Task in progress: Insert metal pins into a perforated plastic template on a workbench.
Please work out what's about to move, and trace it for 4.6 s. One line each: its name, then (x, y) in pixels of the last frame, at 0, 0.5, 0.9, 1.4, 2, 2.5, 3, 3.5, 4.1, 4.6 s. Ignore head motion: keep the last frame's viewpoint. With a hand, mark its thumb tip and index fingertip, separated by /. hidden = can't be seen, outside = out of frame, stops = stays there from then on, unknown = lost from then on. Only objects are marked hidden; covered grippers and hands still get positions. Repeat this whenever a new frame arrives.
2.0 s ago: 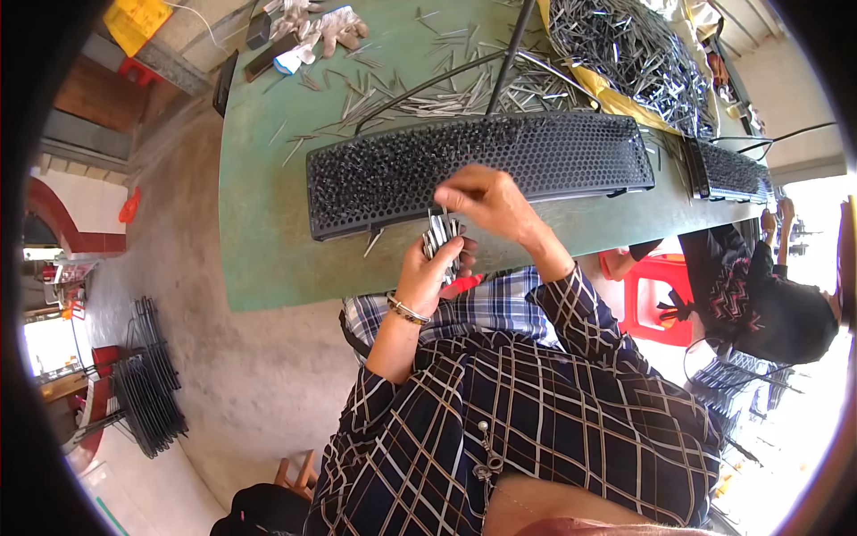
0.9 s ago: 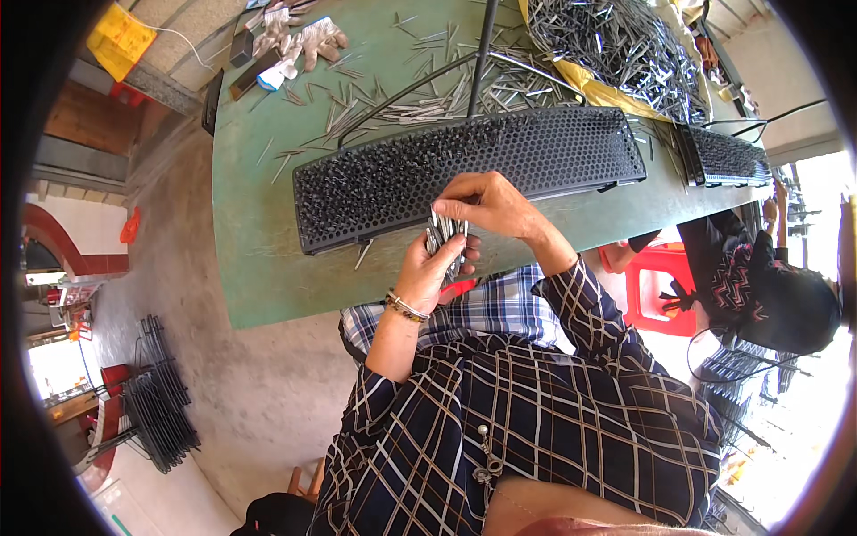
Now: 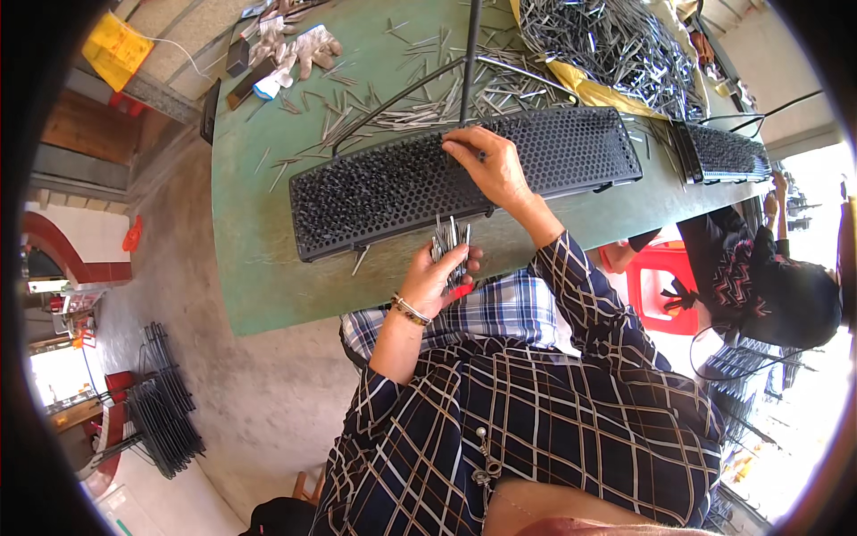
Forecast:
left hand: (463, 246)/(467, 243) (465, 247)/(470, 243) (464, 250)/(469, 247) (461, 246)/(468, 242) (462, 249)/(468, 243) (464, 244)/(469, 238) (464, 241)/(467, 237) (462, 231)/(468, 226) (453, 235)/(458, 229) (459, 230)/(459, 219)
right hand: (450, 148)/(449, 137) (454, 147)/(455, 136) (453, 148)/(451, 139) (451, 153)/(448, 143) (452, 154)/(448, 145) (448, 171)/(442, 159) (441, 216)/(438, 209) (448, 155)/(447, 142) (447, 185)/(451, 178) (463, 201)/(460, 199)

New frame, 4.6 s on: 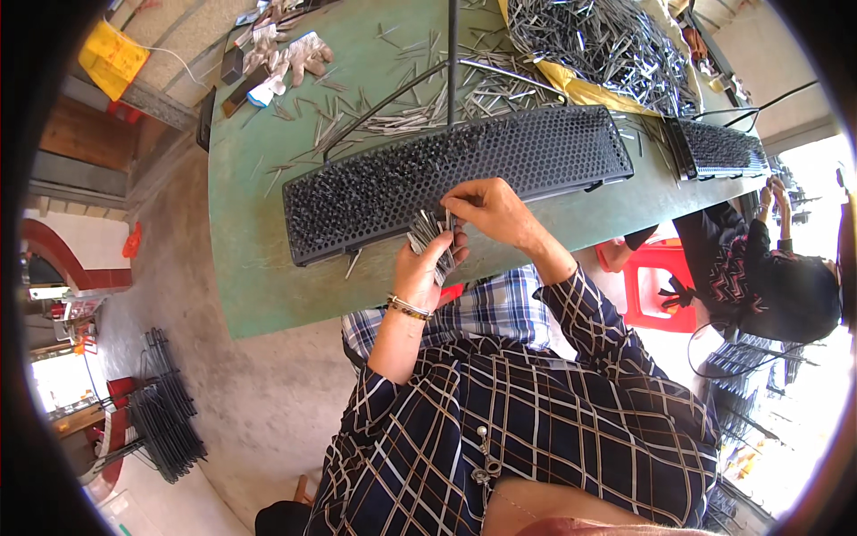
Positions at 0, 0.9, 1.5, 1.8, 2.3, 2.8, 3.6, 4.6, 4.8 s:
right hand: (451, 204)/(449, 202) (451, 159)/(446, 149) (454, 155)/(453, 144) (463, 163)/(459, 149) (452, 155)/(448, 148) (466, 157)/(462, 148) (448, 215)/(450, 208) (430, 171)/(431, 163) (437, 190)/(443, 181)

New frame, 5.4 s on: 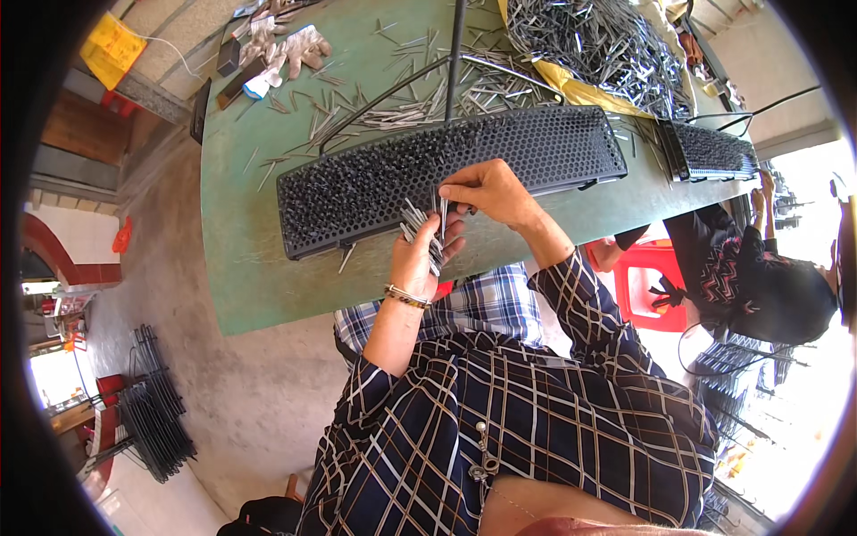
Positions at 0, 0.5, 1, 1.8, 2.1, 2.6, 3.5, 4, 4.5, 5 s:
bundle of metal pins: (423, 233) (430, 233) (435, 232) (422, 241) (419, 241) stops
few thin metal pins: (443, 214) (443, 158) (442, 159) hidden hidden hidden hidden hidden hidden hidden
left hand: (435, 217)/(442, 213) (444, 215)/(450, 211) (453, 216)/(455, 216) (437, 228)/(438, 228) (433, 227)/(435, 228) (423, 229)/(427, 227) stops
right hand: (445, 193)/(444, 191) (450, 144)/(450, 138) (450, 152)/(449, 144) (450, 159)/(449, 150) (448, 161)/(450, 151) (429, 203)/(432, 201) (420, 169)/(420, 154) (420, 172)/(418, 156) (420, 175)/(417, 163) (419, 177)/(415, 165)

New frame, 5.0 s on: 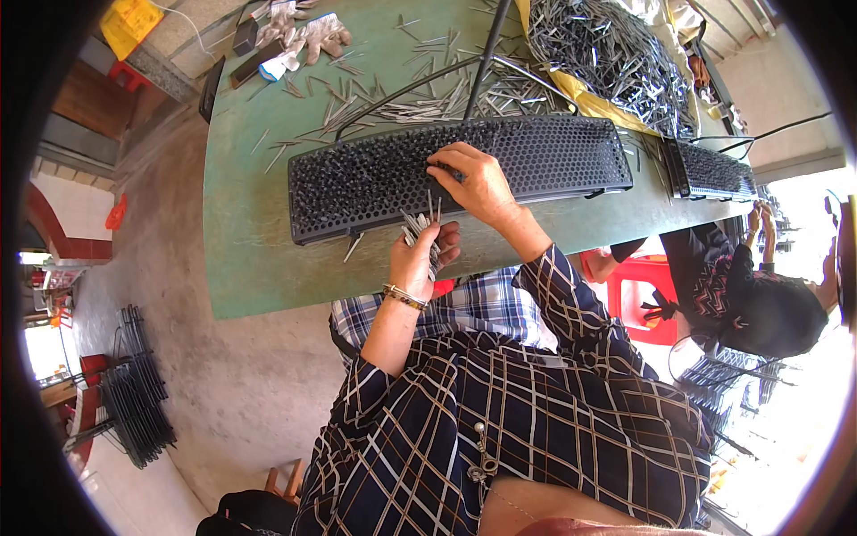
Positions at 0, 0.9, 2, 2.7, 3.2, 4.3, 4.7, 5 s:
bundle of metal pins: (422, 239) (417, 236) (421, 240) (413, 244) (415, 244) (417, 253) (414, 253) (427, 257)
left hand: (434, 224)/(439, 220) (430, 220)/(436, 216) (433, 225)/(440, 220) (416, 230)/(426, 229) (429, 233)/(437, 227) (436, 253)/(433, 230) (430, 248)/(433, 235) (443, 251)/(452, 245)
right hand: (435, 171)/(433, 160) (432, 194)/(436, 188) (418, 162)/(415, 150) (439, 257)/(427, 238) (437, 205)/(436, 200) (418, 178)/(413, 163) (430, 186)/(427, 175) (429, 226)/(427, 230)

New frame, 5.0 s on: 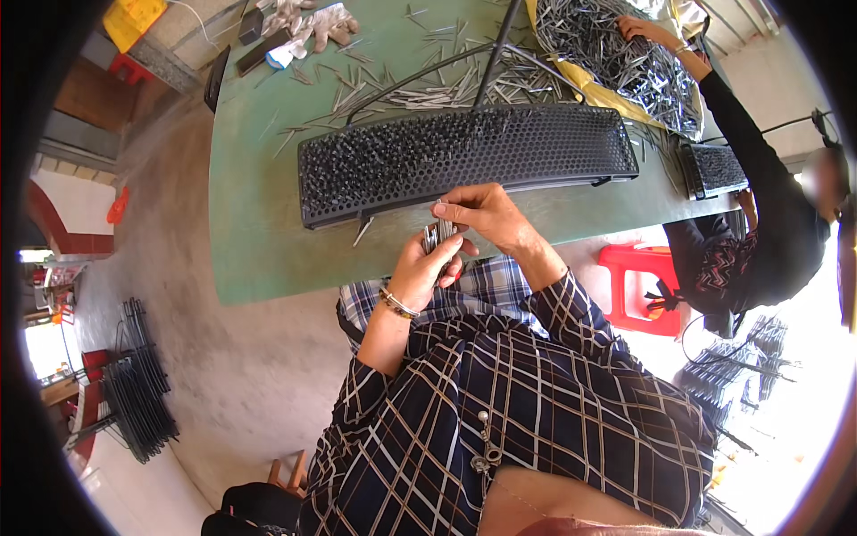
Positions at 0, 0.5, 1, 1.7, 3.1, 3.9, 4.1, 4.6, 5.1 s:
bundle of metal pins: (439, 241) (427, 230) (414, 230) (427, 224) (432, 229) (430, 226) (429, 229) (431, 228) (439, 228)
left hand: (455, 235)/(464, 230) (440, 217)/(445, 222) (431, 219)/(437, 214) (434, 213)/(443, 218) (443, 216)/(449, 213) (442, 216)/(442, 214) (442, 218)/(443, 215) (444, 217)/(446, 212) (452, 217)/(457, 210)
right hand: (442, 210)/(439, 214) (450, 180)/(447, 186) (453, 180)/(448, 176) (460, 236)/(453, 222) (441, 156)/(443, 139) (444, 160)/(439, 145) (446, 165)/(444, 153) (448, 169)/(443, 154) (451, 197)/(452, 195)

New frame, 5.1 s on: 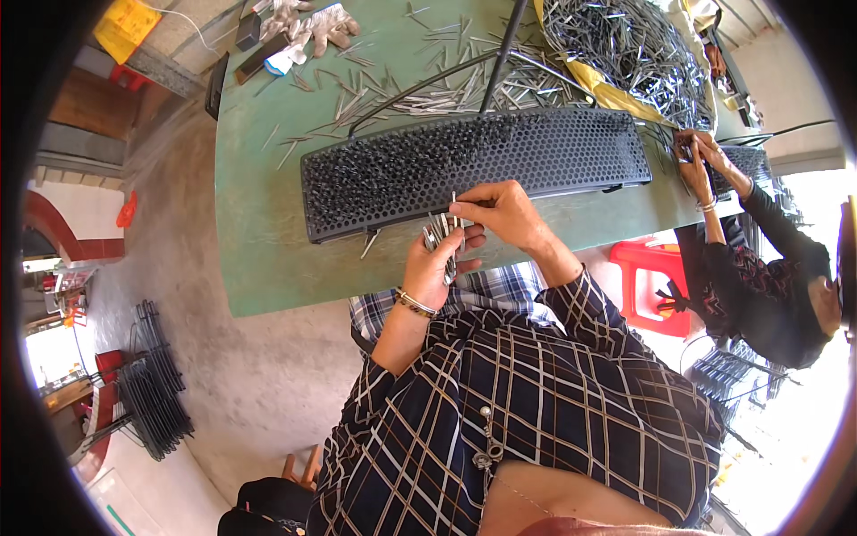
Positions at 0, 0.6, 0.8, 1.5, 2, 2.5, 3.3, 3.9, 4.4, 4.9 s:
bundle of metal pins: (445, 240) (429, 250) (425, 249) (425, 255) (426, 253) (425, 255) (436, 249) (434, 251) (437, 254) (442, 256)
left hand: (458, 229)/(463, 221) (439, 232)/(444, 223) (442, 239)/(445, 226) (440, 240)/(451, 228) (439, 243)/(449, 229) (440, 253)/(450, 238) (450, 238)/(461, 229) (446, 240)/(457, 233) (448, 243)/(459, 236) (453, 245)/(465, 239)
right hand: (456, 209)/(458, 205) (458, 252)/(445, 231) (457, 249)/(442, 226) (440, 170)/(436, 164) (438, 166)/(434, 160) (435, 182)/(431, 168) (448, 172)/(447, 167) stops

